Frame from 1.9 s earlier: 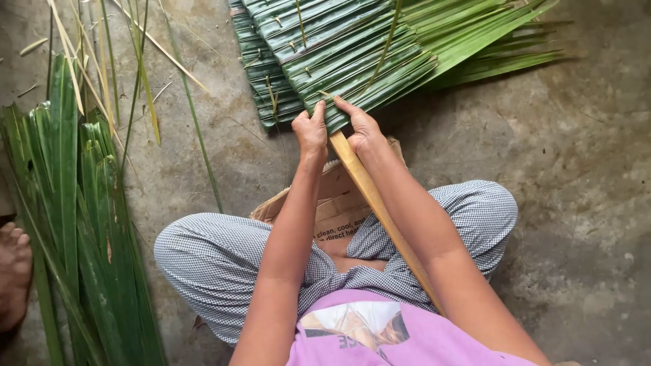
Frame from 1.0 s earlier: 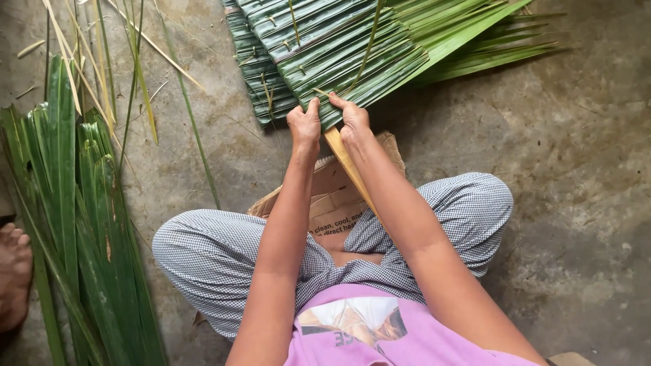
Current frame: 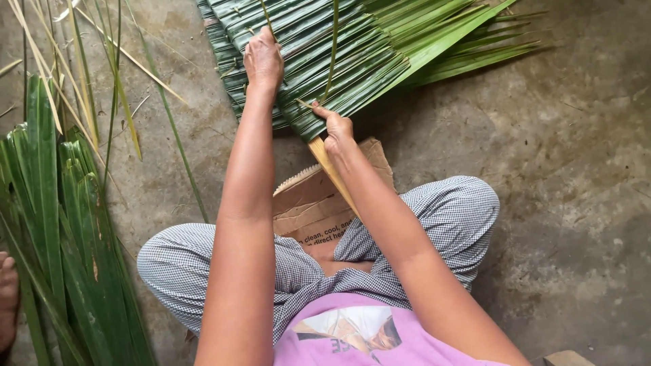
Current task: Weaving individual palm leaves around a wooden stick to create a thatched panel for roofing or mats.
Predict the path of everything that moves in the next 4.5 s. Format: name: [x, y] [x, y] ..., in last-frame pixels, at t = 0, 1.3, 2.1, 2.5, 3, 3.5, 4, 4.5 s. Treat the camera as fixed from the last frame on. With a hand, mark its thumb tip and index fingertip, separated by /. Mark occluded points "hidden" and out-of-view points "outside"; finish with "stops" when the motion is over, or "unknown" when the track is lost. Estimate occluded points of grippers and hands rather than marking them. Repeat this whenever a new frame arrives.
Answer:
thin yellow-green binding strip: [335, 46] [378, 116] [437, 179] [367, 131] [407, 126] [449, 121] [393, 140] [400, 127]
left hand: [274, 43]/[270, 45] [294, 100]/[294, 98] [299, 105]/[297, 105] [303, 95]/[299, 97] [295, 124]/[301, 113] [305, 127]/[303, 120] [278, 126]/[281, 118] [303, 129]/[308, 131]
right hand: [316, 108]/[315, 106] [316, 102]/[318, 107] [317, 104]/[317, 106] [315, 97]/[324, 106] [309, 93]/[318, 96] [322, 85]/[322, 86] [318, 90]/[315, 89] [315, 85]/[321, 90]

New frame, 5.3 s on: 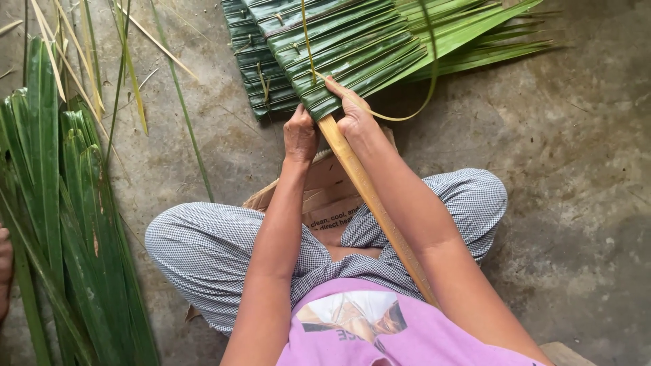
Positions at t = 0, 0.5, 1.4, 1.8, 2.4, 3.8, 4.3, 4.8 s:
thin yellow-green binding strip: [419, 110] [431, 98] [423, 91] [387, 110] [306, 71] [301, 63] [312, 51] [318, 55]
left hand: [318, 117]/[318, 115] [328, 110]/[327, 113] [327, 107]/[327, 110] [327, 97]/[323, 92] [279, 12]/[290, 12] [305, 56]/[302, 52] [320, 96]/[321, 92] [343, 87]/[336, 98]
right hand: [326, 73]/[333, 81] [323, 72]/[332, 80] [321, 73]/[331, 82] [326, 79]/[335, 92] [324, 85]/[326, 87] [322, 90]/[324, 85] [322, 84]/[329, 89] [330, 92]/[331, 100]

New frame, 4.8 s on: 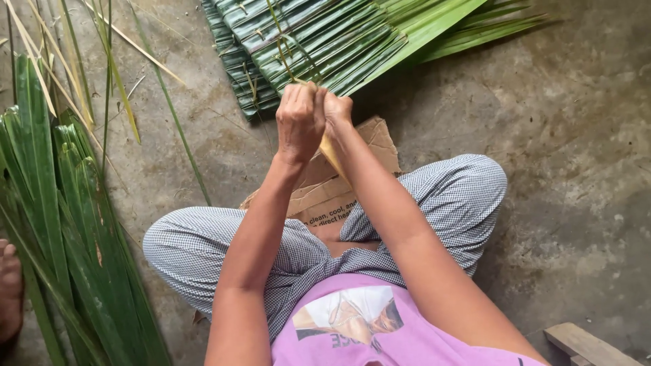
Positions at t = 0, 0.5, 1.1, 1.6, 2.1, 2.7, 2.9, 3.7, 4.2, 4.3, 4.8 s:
thin yellow-green binding strip: [300, 53] [311, 53] [341, 120] [345, 121] [348, 122] [349, 123] [328, 107] [299, 75] stops
left hand: [325, 87]/[319, 98] [309, 104]/[309, 87] [366, 123]/[363, 133] [332, 112]/[341, 98] [364, 139]/[374, 138] [366, 145]/[377, 142] [359, 150]/[362, 128] [317, 134]/[326, 143] [299, 126]/[303, 126] [294, 124]/[295, 121] [208, 139]/[213, 132]
right hand: [317, 90]/[320, 97] [314, 82]/[323, 92] [337, 111]/[319, 91] [321, 88]/[312, 88] [308, 79]/[320, 90] [311, 83]/[322, 92] [309, 67]/[323, 79] [347, 53]/[344, 62] [350, 58]/[355, 87] [351, 78]/[353, 95] [346, 154]/[341, 159]

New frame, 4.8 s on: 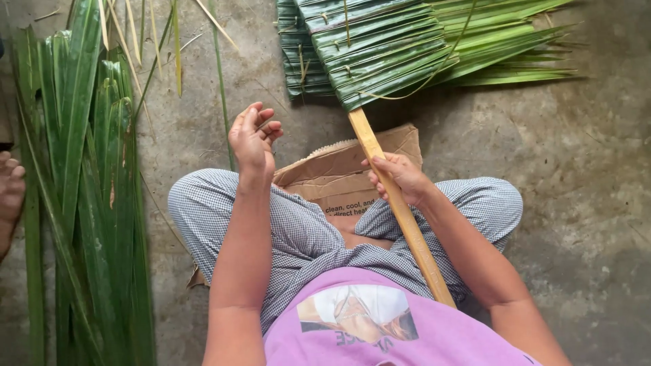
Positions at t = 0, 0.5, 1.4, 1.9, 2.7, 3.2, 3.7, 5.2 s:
thatched palm panel on a wooden stick: [368, 43] [368, 31] [424, 19] stops
long green palm leaf: [74, 117] [74, 117] [74, 117] [83, 133] [173, 136] [194, 162] [194, 161] [194, 174]
long green palm leaf: hidden hidden hidden hidden hidden [95, 231] [93, 225] [255, 103]
left hand: [251, 110]/[256, 104] [268, 106]/[273, 103] [91, 164]/[74, 158] [90, 151]/[65, 142] [185, 164]/[162, 129] [103, 165]/[80, 157] [99, 172]/[78, 178] [465, 34]/outside
right hand: [376, 158]/[368, 162] [371, 147]/[364, 151] [401, 140]/[392, 137] [408, 134]/[401, 129] [260, 62]/[240, 63] [267, 91]/[261, 98] [268, 101]/[262, 104] [303, 106]/[296, 102]

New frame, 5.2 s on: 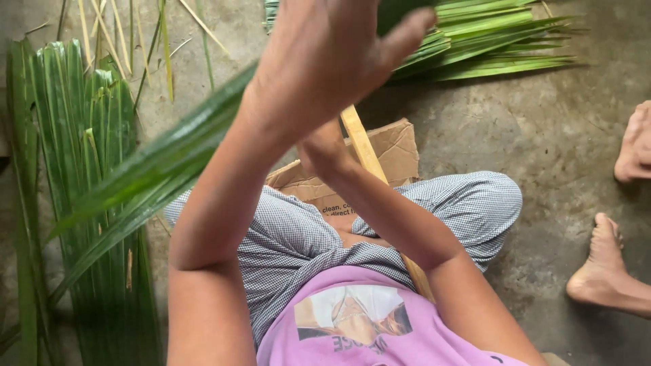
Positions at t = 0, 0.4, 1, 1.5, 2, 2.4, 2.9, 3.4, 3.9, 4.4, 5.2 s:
long green palm leaf: [158, 201] [246, 178] [267, 157] [276, 134] [287, 129] [293, 131] [296, 134] [292, 137] [291, 137] [290, 138] [297, 136]
long green palm leaf: [209, 127] [274, 132] [282, 109] [281, 96] [250, 125] [230, 145] [230, 148] [229, 150] [230, 151] [228, 153] [237, 143]
left hand: [426, 37]/outside [431, 113]/[437, 75] [431, 68]/[432, 37] [390, 103]/[400, 82] [307, 99]/[304, 92] [294, 109]/[289, 108] [298, 112]/[293, 111] [298, 111]/[295, 109] [299, 112]/[298, 111] [300, 114]/[300, 113] [308, 111]/[308, 105]
right hand: [278, 116]/[271, 113] [352, 144]/[346, 134] [403, 95]/[393, 87] [412, 83]/[404, 82] [391, 84]/[383, 85] [438, 86]/[443, 83] [389, 99]/[391, 99] [411, 95]/[411, 96] [381, 102]/[378, 111] [381, 90]/[376, 91] [377, 93]/[374, 92]

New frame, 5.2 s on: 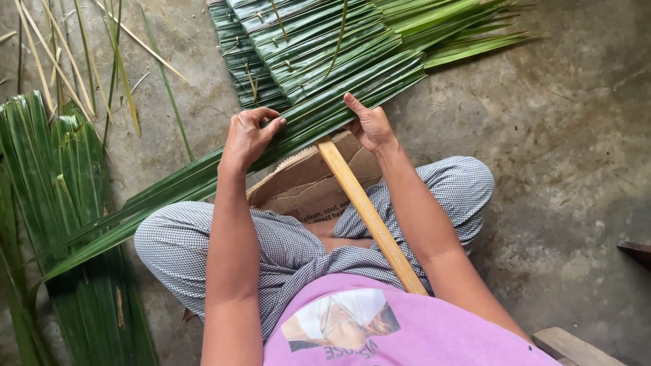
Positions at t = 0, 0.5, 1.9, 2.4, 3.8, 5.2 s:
long green palm leaf: [275, 149] [273, 152] [248, 168] stops
long green palm leaf: [214, 166] [214, 167] [231, 162] stops
left hand: [281, 124]/[280, 118] [284, 127]/[281, 120] [316, 139]/[301, 111] [316, 139]/[300, 111] [315, 137]/[300, 110] [311, 134]/[296, 109]
right hand: [348, 97]/[345, 97] [351, 92]/[347, 97] [332, 95]/[329, 108] [319, 99]/[330, 104] stops

